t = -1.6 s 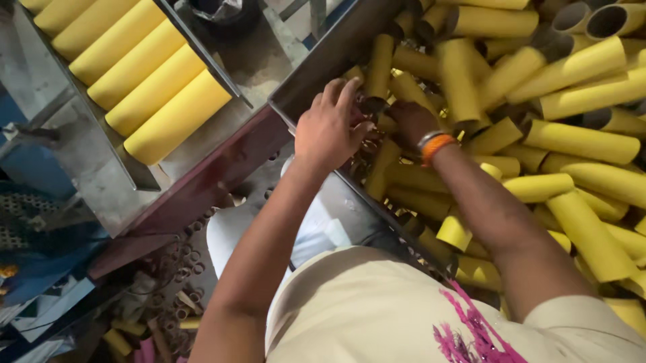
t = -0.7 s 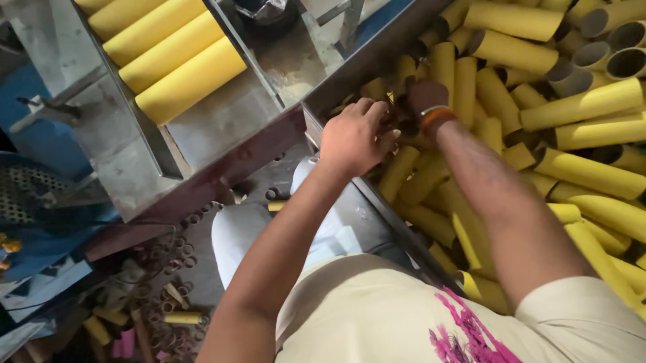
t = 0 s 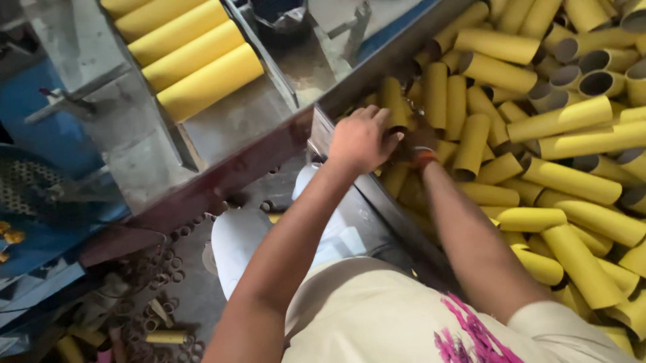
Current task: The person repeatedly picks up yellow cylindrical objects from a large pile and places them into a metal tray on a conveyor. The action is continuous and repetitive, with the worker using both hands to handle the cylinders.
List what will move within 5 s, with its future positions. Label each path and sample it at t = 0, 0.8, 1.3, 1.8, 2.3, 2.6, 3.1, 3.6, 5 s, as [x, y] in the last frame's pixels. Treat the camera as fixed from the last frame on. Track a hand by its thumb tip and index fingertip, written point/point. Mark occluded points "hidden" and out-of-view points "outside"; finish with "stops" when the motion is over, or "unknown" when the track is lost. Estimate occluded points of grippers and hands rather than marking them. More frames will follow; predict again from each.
pair of yellow cardboard tubes: [400, 104] [250, 85] [223, 104] [203, 66] [203, 66] [203, 66] [203, 66] [203, 66] hidden
pair of yellow cardboard tubes: hidden hidden hidden hidden hidden [426, 113] [337, 54] [243, 96] [201, 48]
left hand: [399, 136]/[385, 123] [296, 116]/[243, 21] [280, 125]/[241, 56] [398, 149]/[394, 109] [391, 146]/[388, 116] [388, 142]/[386, 111] [235, 110]/[235, 103] [263, 131]/[223, 76] [403, 147]/[401, 130]
right hand: [398, 127]/[411, 109] [289, 58]/[266, 21] [409, 77]/[402, 58] [408, 149]/[406, 141] [376, 139]/[375, 135] [464, 90]/[460, 89] [384, 19]/outside [285, 64]/[286, 59] [417, 132]/[424, 125]

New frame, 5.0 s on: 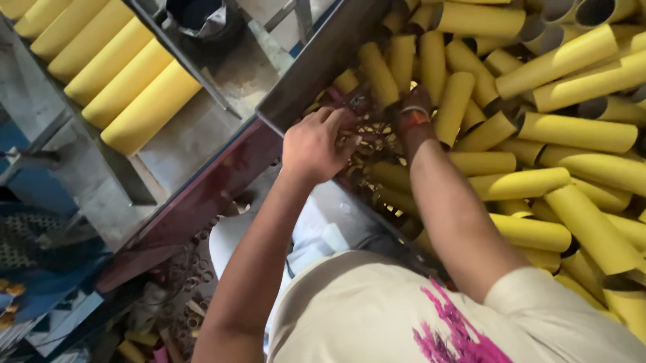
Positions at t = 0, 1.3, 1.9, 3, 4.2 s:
pair of yellow cardboard tubes: [390, 71] [354, 47] [181, 114] [128, 88] [128, 88]
pair of yellow cardboard tubes: hidden hidden hidden [408, 188] [174, 130]
left hand: [357, 141]/[351, 123] [327, 133]/[252, 54] [214, 146]/[143, 98] [367, 142]/[354, 111] [219, 160]/[131, 104]
right hand: [397, 98]/[404, 88] outside [206, 75]/[202, 67] [451, 212]/[434, 201] [211, 91]/[186, 89]

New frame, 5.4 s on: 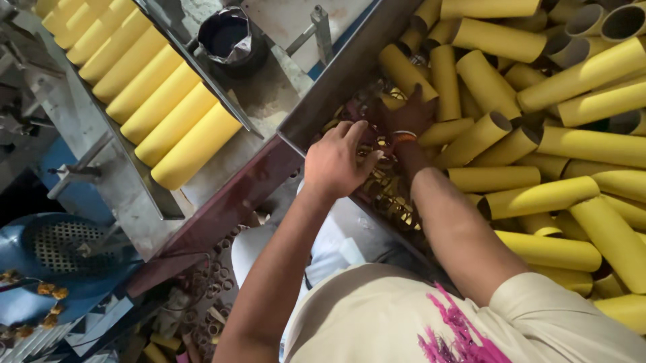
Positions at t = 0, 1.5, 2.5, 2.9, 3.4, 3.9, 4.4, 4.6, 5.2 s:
pair of yellow cardboard tubes: [404, 81] [215, 124] [164, 133] [164, 133] [164, 133] [164, 133] [164, 133] [164, 133] hidden
pair of yellow cardboard tubes: hidden hidden [602, 92] [588, 93] [394, 147] [250, 115] [193, 147] [176, 155] [144, 139]
left hand: [378, 154]/[363, 122] [220, 175]/[134, 135] [390, 181]/[381, 136] [385, 178]/[375, 141] [361, 172]/[343, 130] [159, 186]/[154, 178] [212, 183]/[135, 145] [223, 180]/[156, 132] [325, 188]/[304, 140]
right hand: [377, 103]/[418, 84] [252, 99]/[222, 87] [478, 127]/[488, 103] [496, 136]/[511, 121] [440, 109]/[440, 87] [295, 65]/[288, 41] [230, 88]/[218, 74] [204, 113]/[198, 107] [429, 154]/[430, 143]

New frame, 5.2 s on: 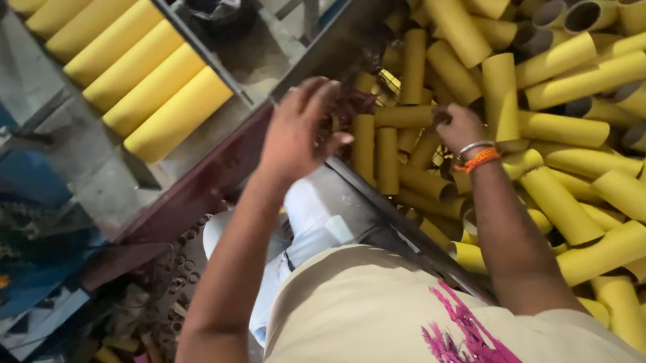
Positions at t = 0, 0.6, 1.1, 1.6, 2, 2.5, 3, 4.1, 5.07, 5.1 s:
pair of yellow cardboard tubes: hidden hidden [393, 135] [386, 113] [305, 18] [197, 93] [180, 103] [139, 67] stops
pair of yellow cardboard tubes: hidden hidden hidden hidden hidden hidden hidden [407, 95] [229, 59] [216, 68]
left hand: [344, 139]/[328, 84] [363, 130]/[359, 96] [368, 126]/[360, 99] [366, 131]/[352, 87] [275, 100]/[240, 54] [232, 121]/[151, 46] [246, 113]/[184, 53] [370, 132]/[364, 98] [179, 113]/[99, 80] [189, 116]/[103, 73]
right hand: [429, 122]/[430, 112] [368, 133]/[366, 106] [404, 152]/[403, 131] [420, 104]/[418, 99] [337, 13]/outside [206, 60]/[211, 59] [400, 50]/[399, 52] [432, 79]/[441, 53] [277, 8]/outside [260, 12]/outside

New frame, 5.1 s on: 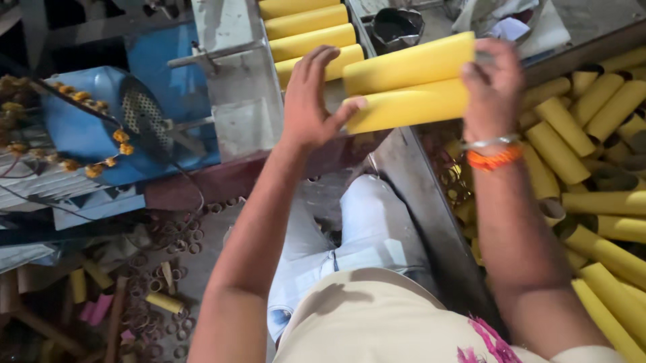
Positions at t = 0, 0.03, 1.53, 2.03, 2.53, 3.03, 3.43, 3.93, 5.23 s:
pair of yellow cardboard tubes: [409, 85] [392, 86] [318, 68] [318, 68] [318, 68] [318, 68] hidden hidden hidden
pair of yellow cardboard tubes: hidden hidden [487, 173] [472, 201] [538, 116] [329, 106] [333, 108] [324, 74] [324, 74]
pair of yellow cardboard tubes: hidden hidden hidden hidden hidden hidden hidden [484, 226] [522, 148]
left hand: [364, 101]/[334, 51] [365, 107]/[337, 49] [476, 177]/[480, 160] [473, 175]/[471, 164] [445, 183]/[431, 176] [378, 133]/[350, 63] [378, 137]/[369, 85] [462, 203]/[466, 176] [441, 197]/[453, 170]
right hand: [464, 70]/[479, 46] [448, 66]/[460, 44] [493, 136]/[491, 126] [488, 191]/[482, 184] [602, 114]/[625, 98] [376, 74]/[375, 60] [442, 150]/[445, 143] [504, 223]/[505, 216] [563, 152]/[565, 144]

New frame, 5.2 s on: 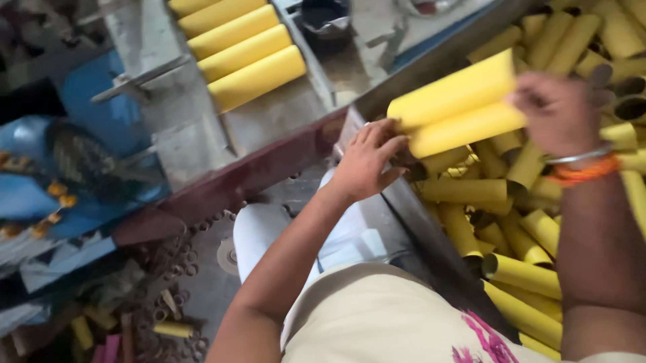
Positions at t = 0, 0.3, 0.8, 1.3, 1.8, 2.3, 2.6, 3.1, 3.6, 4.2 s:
pair of yellow cardboard tubes: [459, 105] [398, 63] [267, 104] [253, 74] [253, 74] [253, 74] [253, 74] [253, 74] [253, 74] hidden
pair of yellow cardboard tubes: hidden hidden hidden hidden hidden [445, 162] [467, 75] [333, 73] [274, 99] [253, 92]
left hand: [397, 170]/[402, 141] [348, 146]/[329, 118] [296, 126]/[268, 69] [389, 132]/[381, 82] [419, 161]/[420, 132] [421, 154]/[421, 116] [367, 124]/[345, 89] [240, 93]/[203, 67] [310, 129]/[262, 65] [371, 154]/[364, 100]
right hand: [506, 100]/[507, 92] [461, 35]/[474, 4] [310, 81]/[309, 63] [462, 169]/[470, 156] [416, 154]/[448, 140] [476, 164]/[474, 153] [530, 81]/[549, 50] [388, 48]/[380, 34] [329, 75]/[313, 61] [414, 175]/[414, 166]

